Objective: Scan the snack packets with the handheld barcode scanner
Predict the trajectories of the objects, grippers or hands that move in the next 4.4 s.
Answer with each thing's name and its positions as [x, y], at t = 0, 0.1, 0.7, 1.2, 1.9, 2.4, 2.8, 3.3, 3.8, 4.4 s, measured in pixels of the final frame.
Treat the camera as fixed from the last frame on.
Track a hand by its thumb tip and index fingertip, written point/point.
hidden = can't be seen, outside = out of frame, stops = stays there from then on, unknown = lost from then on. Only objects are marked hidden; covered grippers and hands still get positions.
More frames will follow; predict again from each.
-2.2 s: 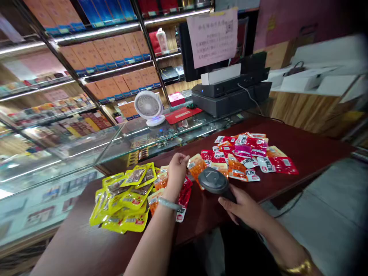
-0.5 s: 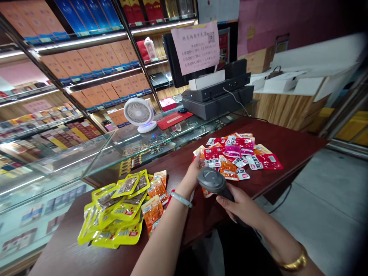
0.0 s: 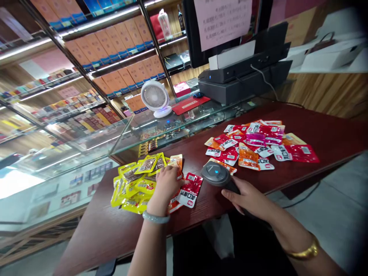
handheld barcode scanner: [221, 179] [220, 180] [220, 183] [230, 175] [216, 182] [205, 191] [206, 192] [217, 179] [226, 171] [213, 179]
red and white snack packet: [190, 189] [190, 189] [196, 178] [202, 159] [234, 148] stops
orange snack packet: [174, 204] [174, 204] [174, 204] [174, 204] [174, 204] [174, 204] [183, 193] [199, 177] [203, 153] [203, 153]
orange snack packet: [176, 163] [176, 163] [176, 163] [176, 163] [176, 163] [176, 163] [176, 163] [176, 163] [176, 163] [178, 173]
left hand: [187, 178]/[182, 169] [189, 183]/[183, 173] [193, 177]/[188, 172] [203, 156]/[196, 154] [181, 181]/[175, 171] [169, 191]/[165, 187] [173, 177]/[174, 180] [191, 162]/[191, 167] [204, 155]/[202, 150] [179, 161]/[174, 163]
right hand: [221, 190]/[217, 181] [219, 191]/[215, 182] [220, 194]/[218, 188] [231, 185]/[228, 181] [217, 194]/[213, 183] [205, 206]/[202, 192] [206, 208]/[201, 191] [217, 192]/[212, 180] [225, 183]/[224, 180] [213, 191]/[212, 184]

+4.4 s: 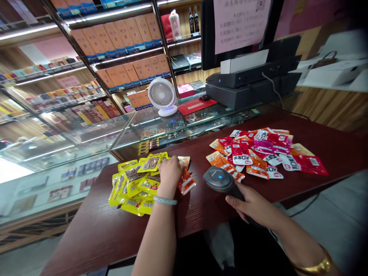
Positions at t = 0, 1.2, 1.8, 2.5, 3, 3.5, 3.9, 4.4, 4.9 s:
handheld barcode scanner: [223, 184] [217, 182] [218, 175] [231, 172] [222, 163] [177, 158] [188, 147] [198, 151] [199, 153]
orange snack packet: [185, 175] [188, 161] [195, 162] [209, 161] [216, 175] hidden hidden hidden hidden
yellow snack packet: [150, 163] [150, 163] [150, 163] [150, 163] [150, 163] [156, 163] [155, 158] [176, 147] [189, 154]
left hand: [184, 163]/[178, 164] [194, 162]/[191, 154] [195, 169]/[187, 162] [209, 159]/[205, 154] [209, 161]/[209, 161] [158, 165]/[149, 163] [153, 156]/[148, 154] [177, 148]/[175, 144] [192, 153]/[190, 146]
right hand: [224, 197]/[220, 190] [216, 193]/[215, 189] [216, 186]/[217, 183] [229, 181]/[227, 179] [219, 172]/[223, 175] [174, 163]/[181, 165] [185, 150]/[187, 153] [199, 156]/[204, 159] [200, 157]/[204, 160]

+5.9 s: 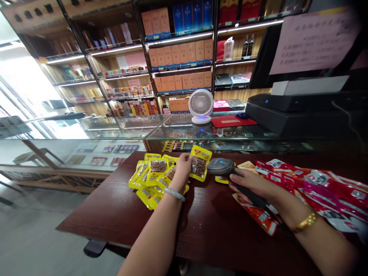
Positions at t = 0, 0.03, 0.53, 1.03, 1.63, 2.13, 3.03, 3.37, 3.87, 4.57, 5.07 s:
handheld barcode scanner: [226, 170] [226, 170] [225, 173] [227, 170] [231, 167] [235, 163] [227, 171] [225, 174] [226, 175] [222, 176] [216, 187]
yellow snack packet: [199, 163] [201, 163] [205, 163] [223, 181] [223, 181] [223, 181] [223, 181] [223, 181] [223, 181] hidden hidden
yellow snack packet: hidden hidden [182, 162] [182, 162] [199, 168] [203, 164] [237, 168] stops
yellow snack packet: hidden hidden hidden hidden hidden hidden [187, 177] [188, 176] [195, 174] [211, 176] [211, 176]
left hand: [192, 157]/[193, 157] [193, 157]/[193, 157] [198, 159]/[196, 157] [204, 166]/[200, 154] [203, 170]/[194, 161] [200, 168]/[198, 152] [191, 174]/[187, 170] [184, 166]/[181, 165] [188, 160]/[188, 161] [196, 159]/[194, 150] [158, 176]/[146, 176]
right hand: [228, 175]/[228, 180] [228, 175]/[229, 180] [228, 177]/[229, 182] [231, 174]/[232, 180] [233, 169]/[238, 179] [235, 165]/[241, 175] [230, 174]/[232, 179] [227, 177]/[224, 180] [228, 178]/[225, 181] [224, 178]/[224, 182] [218, 191]/[223, 200]

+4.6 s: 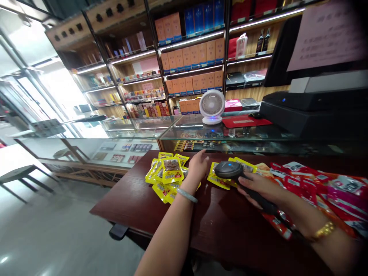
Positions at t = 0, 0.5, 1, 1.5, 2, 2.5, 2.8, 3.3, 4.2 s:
handheld barcode scanner: [233, 174] [227, 184] [232, 177] [235, 173] [232, 177] [229, 181] [233, 176] [236, 173] [225, 187]
yellow snack packet: [172, 168] [175, 167] [198, 174] [219, 174] [227, 183] hidden hidden hidden hidden
yellow snack packet: hidden [184, 180] [184, 180] [184, 180] [186, 179] [190, 178] [199, 176] [226, 178] [245, 170]
yellow snack packet: hidden [200, 193] [200, 193] [200, 193] [200, 193] [200, 193] [200, 193] [200, 193] [194, 187]
left hand: [207, 157]/[205, 149] [171, 172]/[161, 171] [185, 179]/[180, 177] [210, 175]/[206, 168] [189, 179]/[181, 175] [187, 185]/[179, 181] [194, 181]/[189, 176] [221, 176]/[219, 168] [185, 188]/[183, 183]
right hand: [236, 176]/[235, 180] [229, 188]/[233, 197] [235, 181]/[234, 188] [237, 176]/[238, 184] [234, 180]/[237, 189] [231, 184]/[232, 191] [235, 180]/[237, 189] [238, 175]/[238, 182] [228, 191]/[231, 199]

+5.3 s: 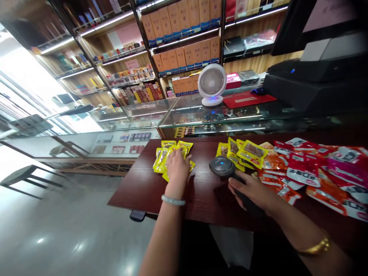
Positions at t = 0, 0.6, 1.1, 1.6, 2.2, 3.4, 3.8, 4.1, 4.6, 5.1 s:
handheld barcode scanner: [227, 172] [212, 182] [225, 186] [230, 184] [221, 184] [211, 183] [213, 178] [216, 173] [228, 176] [237, 173]
yellow snack packet: [177, 156] [190, 165] [202, 167] [215, 162] [215, 162] hidden hidden hidden hidden hidden
yellow snack packet: hidden [177, 173] [177, 173] [177, 173] [189, 175] [212, 163] hidden hidden hidden hidden
yellow snack packet: hidden [172, 158] [172, 158] [172, 158] [172, 158] [174, 161] [180, 161] [188, 167] [205, 165] [221, 169]
left hand: [191, 156]/[184, 149] [179, 163]/[179, 163] [195, 172]/[192, 163] [198, 172]/[196, 166] [186, 178]/[179, 175] [173, 168]/[163, 160] [175, 168]/[172, 164] [182, 174]/[179, 172] [202, 172]/[195, 160] [220, 174]/[216, 161]
right hand: [228, 178]/[231, 185] [214, 190]/[215, 195] [228, 194]/[229, 202] [232, 190]/[233, 198] [223, 190]/[225, 198] [212, 188]/[214, 193] [214, 184]/[216, 191] [218, 179]/[218, 187] [230, 182]/[230, 191] [239, 179]/[238, 185]

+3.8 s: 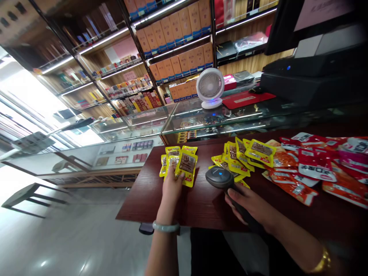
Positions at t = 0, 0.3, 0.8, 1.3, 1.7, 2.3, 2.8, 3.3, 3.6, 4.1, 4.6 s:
handheld barcode scanner: [224, 182] [227, 177] [240, 178] [248, 174] [233, 178] [233, 181] [231, 183] [229, 182] [237, 179] [230, 182] [223, 187]
yellow snack packet: [187, 166] [196, 172] [214, 169] [231, 171] [222, 178] hidden hidden hidden hidden hidden hidden
yellow snack packet: [190, 150] [190, 150] [190, 150] [190, 150] [189, 154] [195, 165] [195, 163] [207, 160] [225, 157] [233, 169] [233, 169]
yellow snack packet: [173, 163] [173, 163] [173, 163] [173, 163] [173, 163] [171, 184] [172, 191] [172, 191] [172, 191] [166, 191] [183, 183]
left hand: [182, 174]/[179, 170] [191, 180]/[186, 178] [211, 176]/[202, 165] [230, 177]/[224, 163] [198, 162]/[191, 154] [183, 168]/[180, 166] [186, 162]/[186, 163] [194, 163]/[195, 164] [221, 166]/[214, 154] [186, 175]/[184, 167] [182, 176]/[175, 180]
right hand: [226, 188]/[228, 195] [230, 183]/[231, 191] [243, 184]/[244, 194] [252, 180]/[251, 186] [237, 184]/[237, 190] [236, 187]/[236, 192] [234, 190]/[236, 196] [232, 190]/[234, 197] [241, 187]/[241, 195] [233, 190]/[234, 197] [227, 196]/[230, 202]

